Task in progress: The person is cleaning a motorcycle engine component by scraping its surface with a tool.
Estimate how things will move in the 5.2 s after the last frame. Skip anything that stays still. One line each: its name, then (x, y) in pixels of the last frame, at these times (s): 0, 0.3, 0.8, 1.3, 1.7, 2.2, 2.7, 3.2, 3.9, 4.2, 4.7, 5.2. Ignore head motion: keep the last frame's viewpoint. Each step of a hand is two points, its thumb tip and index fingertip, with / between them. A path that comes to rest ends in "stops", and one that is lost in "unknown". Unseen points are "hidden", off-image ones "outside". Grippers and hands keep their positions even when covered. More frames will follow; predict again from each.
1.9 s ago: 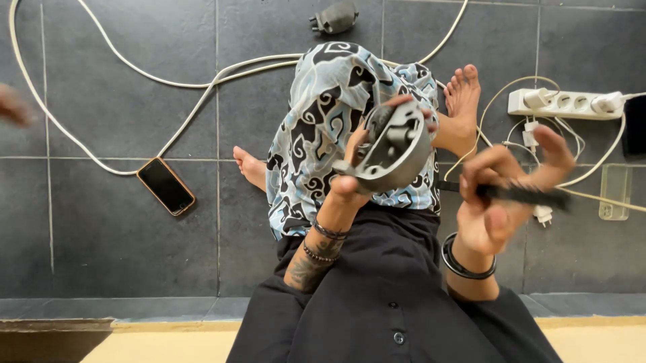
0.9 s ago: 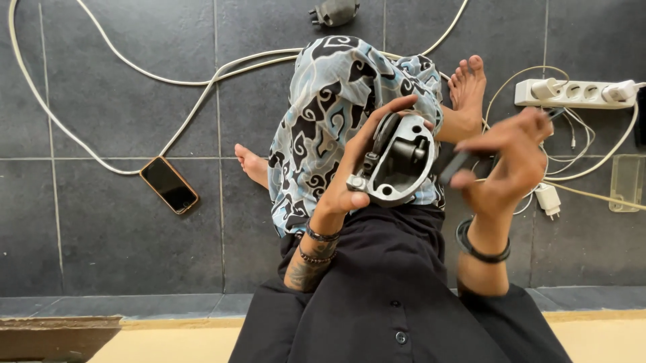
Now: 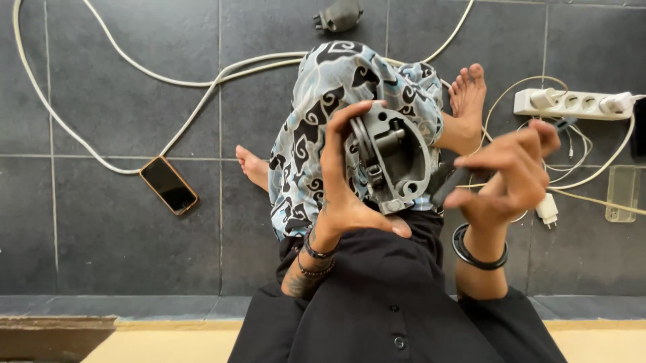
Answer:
grey metal engine cylinder head: (390, 159) (383, 154) (375, 163) (388, 171) (392, 174) (394, 176) (396, 183) (394, 182) (386, 173) (378, 165) (381, 191) (385, 188)
black long-handled brush: (476, 163) (456, 186) (436, 186) (461, 194) (475, 193) (482, 187) (497, 165) (510, 156) (480, 181) (479, 175) (487, 161) (485, 168)
left hand: (408, 229)/(365, 106) (410, 232)/(345, 106) (407, 237)/(335, 122) (404, 251)/(363, 122) (395, 254)/(373, 113) (376, 240)/(393, 105) (366, 243)/(401, 110) (365, 243)/(401, 112) (368, 232)/(379, 106) (382, 223)/(364, 98) (337, 238)/(402, 119) (344, 259)/(398, 115)
right hand: (444, 211)/(461, 162) (443, 216)/(432, 181) (427, 200)/(420, 177) (460, 225)/(449, 182) (433, 254)/(441, 203) (427, 260)/(433, 202) (457, 227)/(457, 171) (454, 222)/(465, 166) (409, 265)/(424, 200) (403, 255)/(424, 189) (444, 221)/(449, 168) (432, 216)/(451, 168)

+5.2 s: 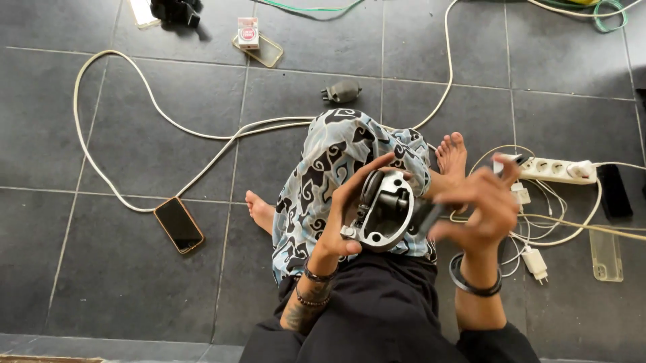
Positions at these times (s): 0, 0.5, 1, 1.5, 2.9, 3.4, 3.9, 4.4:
grey metal engine cylinder head: (382, 209) (377, 202) (382, 197) (380, 198) (384, 203) (394, 203) (415, 179) (415, 168)
black long-handled brush: (462, 200) (442, 220) (450, 204) (446, 202) (441, 219) (432, 216) (450, 205) (466, 195)
left hand: (348, 265)/(391, 155) (335, 252)/(392, 159) (346, 211)/(398, 155) (344, 230)/(395, 157) (350, 250)/(391, 168) (390, 211)/(399, 166) (369, 208)/(412, 133) (386, 182)/(422, 132)
right hand: (422, 240)/(436, 202) (388, 273)/(408, 233) (411, 244)/(430, 207) (415, 244)/(432, 205) (403, 259)/(416, 219) (405, 254)/(410, 219) (435, 229)/(433, 195) (470, 210)/(481, 189)

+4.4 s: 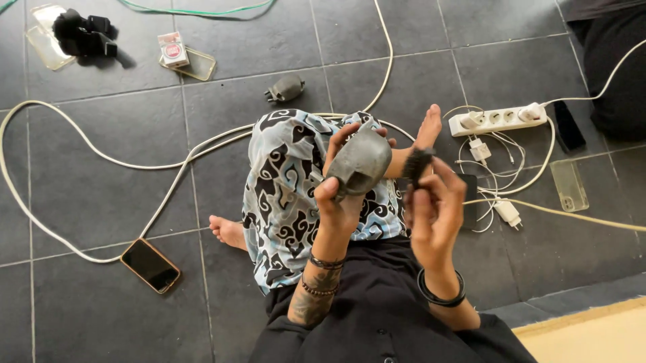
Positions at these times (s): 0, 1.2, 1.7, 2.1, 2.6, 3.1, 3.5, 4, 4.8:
grey metal engine cylinder head: (358, 161) (346, 177) (346, 170) (341, 170) (328, 170) (329, 184) (310, 181) (325, 177) (336, 183)
black long-handled brush: (416, 176) (392, 195) (395, 172) (391, 174) (375, 192) (384, 193) (403, 166) (404, 167) (395, 193)
left hand: (330, 183)/(359, 123) (338, 221)/(354, 133) (336, 208)/(350, 133) (336, 208)/(339, 133) (326, 208)/(317, 130) (318, 217)/(327, 145) (277, 200)/(318, 146) (299, 194)/(328, 140) (297, 226)/(346, 140)
right hand: (422, 190)/(429, 167) (392, 214)/(403, 190) (398, 192)/(407, 158) (396, 191)/(400, 164) (383, 212)/(386, 188) (383, 212)/(392, 196) (404, 176)/(425, 160) (399, 174)/(413, 141) (367, 225)/(394, 184)

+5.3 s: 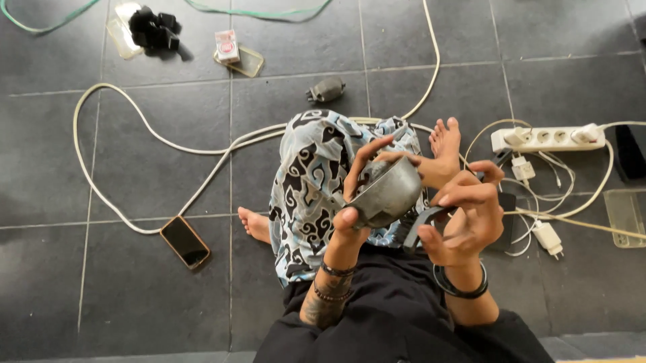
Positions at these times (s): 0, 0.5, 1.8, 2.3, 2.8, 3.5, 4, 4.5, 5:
grey metal engine cylinder head: (386, 192) (388, 185) (354, 187) (376, 198) (360, 200) (365, 201) (360, 210) (365, 197) (420, 162)
black long-handled brush: (442, 208) (476, 177) (449, 191) (476, 170) (448, 202) (462, 175) (452, 158) (441, 201) (482, 201)
left hand: (346, 223)/(391, 137) (397, 235)/(375, 135) (351, 259)/(324, 128) (362, 238)/(367, 134) (349, 247)/(354, 142) (357, 251)/(356, 145) (323, 245)/(356, 148) (315, 178)/(364, 120) (425, 215)/(354, 173)
right hand: (412, 237)/(441, 208) (453, 205)/(458, 192) (431, 185)/(450, 181) (457, 176)/(464, 187) (413, 232)/(421, 236) (442, 193)/(445, 210) (462, 140)/(460, 148) (361, 220)/(381, 173) (407, 202)/(459, 161)

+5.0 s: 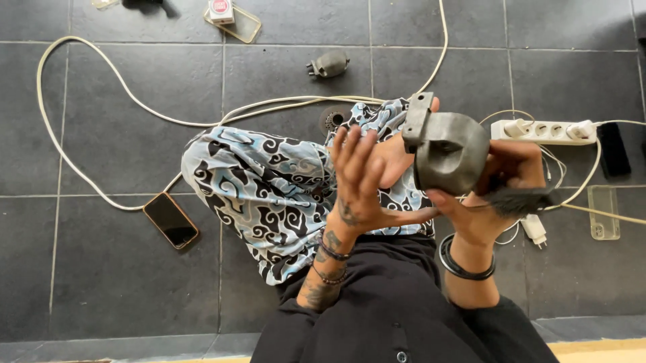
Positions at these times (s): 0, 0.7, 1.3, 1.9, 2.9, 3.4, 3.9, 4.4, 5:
grey metal engine cylinder head: (447, 151) (395, 196) (386, 191) (400, 193) (402, 179) (398, 180) (393, 176) (407, 186) (418, 187)
black long-handled brush: (513, 198) (477, 230) (451, 214) (465, 211) (504, 190) (506, 178) (490, 180) (488, 180) (486, 159)
left hand: (442, 207)/(381, 160) (406, 251)/(345, 153) (403, 256)/(322, 136) (425, 249)/(349, 142) (420, 224)/(379, 148) (423, 218)/(376, 139) (422, 224)/(376, 130) (420, 236)/(392, 127) (441, 234)/(428, 154)
right hand: (431, 194)/(488, 152) (428, 273)/(449, 182) (443, 249)/(460, 201) (464, 234)/(471, 200) (423, 233)/(453, 202) (426, 225)/(452, 190) (416, 230)/(444, 195) (497, 257)/(453, 151) (471, 197)/(441, 155)

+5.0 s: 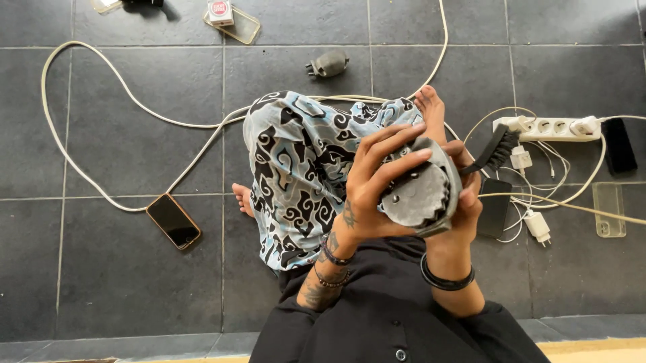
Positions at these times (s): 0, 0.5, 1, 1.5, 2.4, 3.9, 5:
grey metal engine cylinder head: (419, 187) (395, 183) stops
black long-handled brush: (487, 157) (494, 194) (472, 205) (481, 204) (498, 196) (491, 206) (519, 183)
left hand: (442, 233)/(428, 153) (416, 217)/(400, 150) (421, 189)/(405, 147) (417, 191)/(406, 149) (416, 186)/(405, 149) stops
right hand: (472, 196)/(441, 154) (518, 210)/(493, 181) (419, 260)/(454, 207) (396, 267)/(441, 217) (406, 259)/(457, 209) (392, 263)/(440, 217) (423, 246)/(487, 184)

